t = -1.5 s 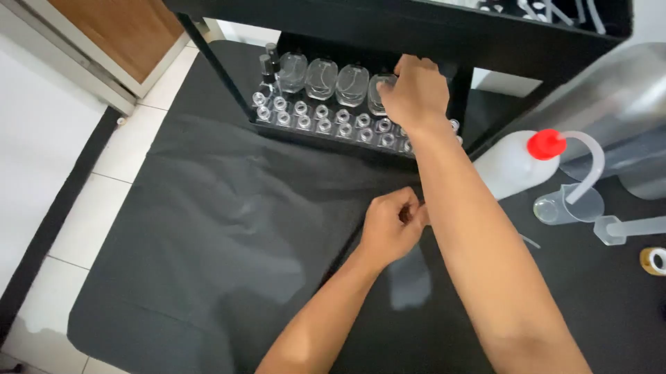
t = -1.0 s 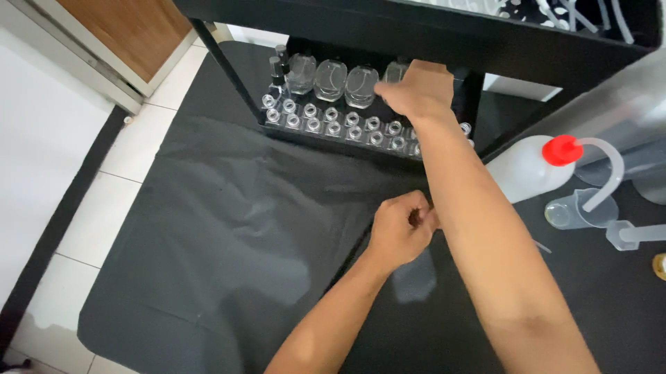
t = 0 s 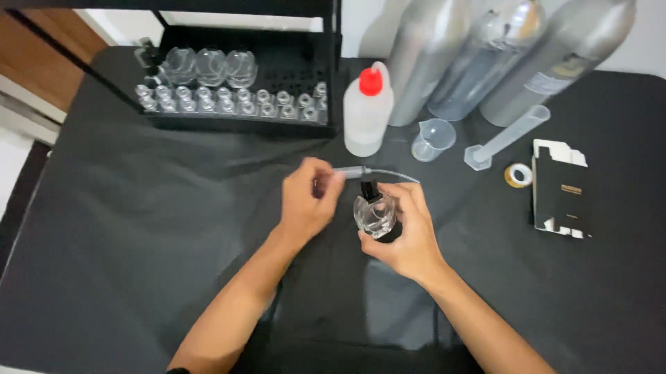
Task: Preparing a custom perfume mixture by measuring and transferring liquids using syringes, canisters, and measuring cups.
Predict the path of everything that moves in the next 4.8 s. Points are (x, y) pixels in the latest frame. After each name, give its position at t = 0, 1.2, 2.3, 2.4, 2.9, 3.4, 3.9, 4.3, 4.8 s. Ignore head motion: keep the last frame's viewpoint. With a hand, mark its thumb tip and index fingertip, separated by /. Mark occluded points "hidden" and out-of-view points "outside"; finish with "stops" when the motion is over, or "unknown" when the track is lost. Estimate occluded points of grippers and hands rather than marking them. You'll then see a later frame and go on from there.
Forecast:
clear glass perfume bottle: (375, 214) (375, 212) (376, 210) (374, 211) (373, 210) (379, 204) (431, 170) stops
black spray pump with dip tube: (369, 189) hidden (368, 181) (368, 182) (339, 155) (287, 140) (345, 160) (363, 174) (357, 179)
left hand: (340, 174)/(331, 174) (375, 189)/(370, 167) (374, 187)/(371, 166) (375, 188)/(375, 170) (342, 161)/(340, 142) (288, 133)/(284, 122) (352, 163)/(344, 149) (375, 177)/(362, 168) (374, 180)/(362, 172)
right hand: (360, 239)/(378, 186) (360, 217)/(374, 194) (361, 215)/(374, 192) (363, 215)/(376, 193) (360, 218)/(376, 192) (369, 210)/(388, 194) (416, 173)/(443, 158) (427, 172)/(447, 157) (425, 169)/(442, 154)

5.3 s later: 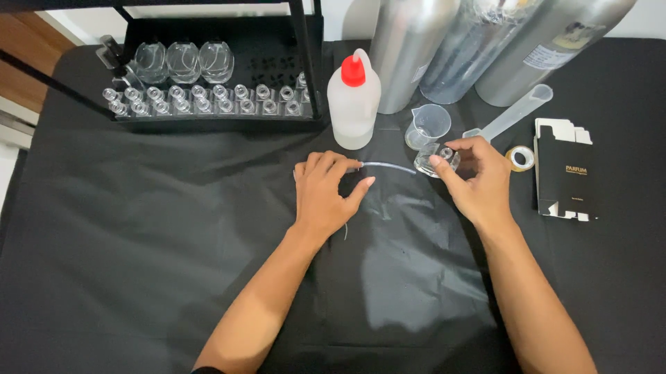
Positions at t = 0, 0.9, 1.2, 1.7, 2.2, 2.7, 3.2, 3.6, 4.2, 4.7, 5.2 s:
black spray pump with dip tube: hidden hidden hidden (337, 200) (371, 178) (373, 174) (374, 167) (374, 164) stops
plastic syringe with tube: (337, 168) (337, 168) (337, 168) (337, 168) (337, 168) (337, 168) (346, 166) (347, 170) (348, 177) (333, 175) (333, 175)
left hand: (371, 179)/(359, 169) (371, 178)/(360, 176) (345, 163)/(350, 169) (324, 156)/(339, 164) (328, 158)/(341, 161) (346, 168)/(349, 160) (352, 167)/(353, 165) (356, 171)/(356, 167) (360, 177)/(357, 173) (366, 181)/(373, 158) (371, 186)/(369, 165)
right hand: (432, 158)/(449, 146) (424, 166)/(460, 133) (374, 205)/(381, 202) (346, 233)/(351, 231) (402, 193)/(402, 193) (403, 191)/(406, 191) (407, 186)/(406, 187) (401, 186)/(401, 184) (399, 184)/(400, 178) (406, 182)/(392, 180) (404, 183)/(392, 182)

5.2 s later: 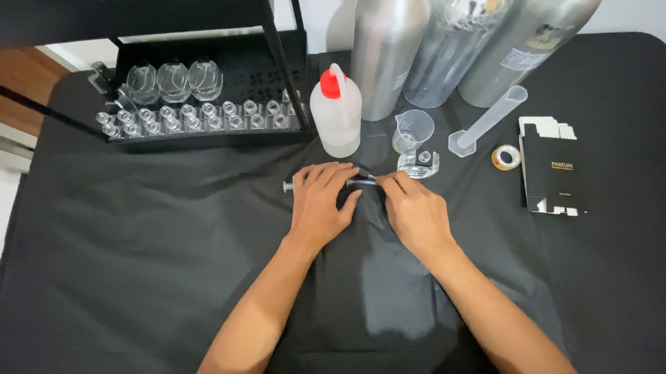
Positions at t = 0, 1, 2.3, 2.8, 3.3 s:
large labeled aluminum bottle: (523, 50) (523, 50) (561, 31) stops
left hand: (360, 191)/(357, 171) (381, 210)/(372, 212) stops
right hand: (392, 186)/(381, 186) outside outside unknown

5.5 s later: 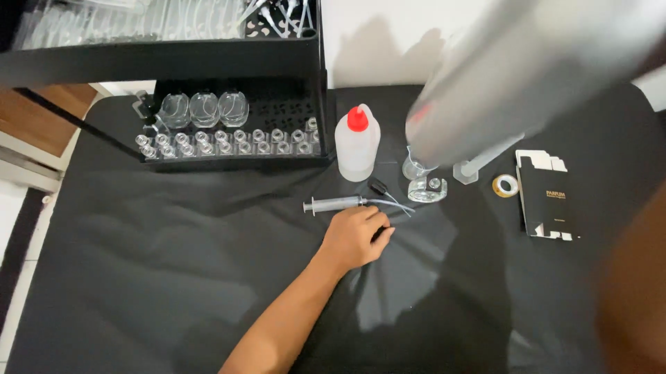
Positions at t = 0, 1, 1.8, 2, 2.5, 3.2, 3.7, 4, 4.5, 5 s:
matte aluminum bottle: hidden (364, 293) (375, 291) (371, 289) (369, 291) (367, 291) (379, 293) (393, 321) (376, 292) (375, 279)
white cap with red ring: hidden (380, 276) (389, 282) (388, 282) (384, 284) (380, 288) (450, 267) (453, 254) (410, 242) (410, 230)
left hand: (390, 226)/(383, 229) (391, 313)/(396, 256) (407, 332)/(394, 249) (401, 322)/(395, 257) (405, 327)/(395, 251) (402, 316)/(397, 251) (408, 335)/(400, 264) (418, 357)/(415, 303) (405, 335)/(393, 264) (408, 315)/(391, 248)

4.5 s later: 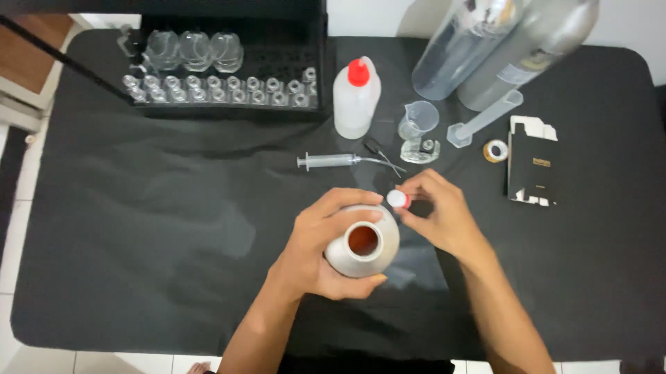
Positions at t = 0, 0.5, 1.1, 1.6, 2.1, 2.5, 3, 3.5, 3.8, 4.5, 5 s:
plastic syringe with tube: (329, 161) (329, 161) (329, 161) (329, 161) (323, 161) (352, 139) (497, 202) (275, 176) (218, 155) (203, 161) (198, 169)
matte aluminum bottle: (363, 242) (363, 231) (270, 191) (259, 187) stops
left hand: (386, 278)/(381, 217) (390, 262)/(380, 203) (302, 204)/(263, 154) (288, 198)/(238, 144) (252, 229)/(152, 153) (311, 295)/(265, 277) (365, 300)/(353, 285) (185, 185)/(178, 165) (216, 170)/(214, 129) (234, 181)/(226, 148) (234, 184)/(220, 138)
right hand: (395, 208)/(400, 192) (397, 198)/(413, 183) (397, 199)/(411, 188) (389, 201)/(408, 184) (338, 169)/(326, 154) (364, 155)/(369, 137) (504, 199)/(590, 223) (314, 175)/(356, 156) (259, 168)/(251, 106) (241, 152)/(227, 145) (231, 175)/(223, 175)

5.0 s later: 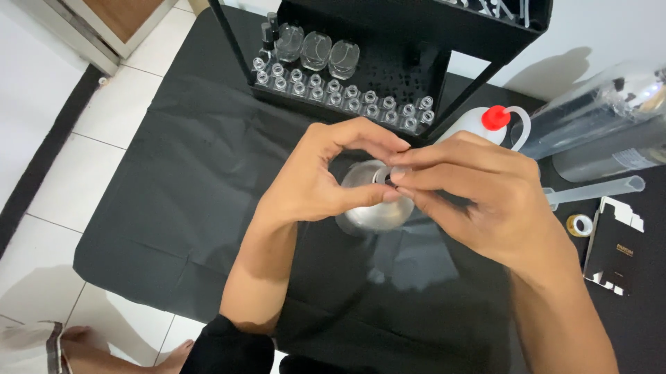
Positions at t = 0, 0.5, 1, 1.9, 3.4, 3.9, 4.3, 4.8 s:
plastic syringe with tube: (399, 175) (392, 173) (388, 172) (392, 171) (412, 162) (423, 178) (480, 213) (556, 214)
left hand: (401, 195)/(404, 149) (397, 192)/(406, 147) (388, 183)/(396, 168) (389, 181)/(384, 171) (385, 186)/(386, 173) (393, 177)/(416, 159) (442, 205)/(435, 178) (381, 167)/(409, 105)
right hand: (403, 186)/(400, 184) (400, 189)/(400, 189) (400, 187)/(406, 190) (412, 170)/(414, 172) (448, 149)/(480, 142) (571, 137)/(543, 119) (538, 201)/outside (575, 182)/(628, 143)

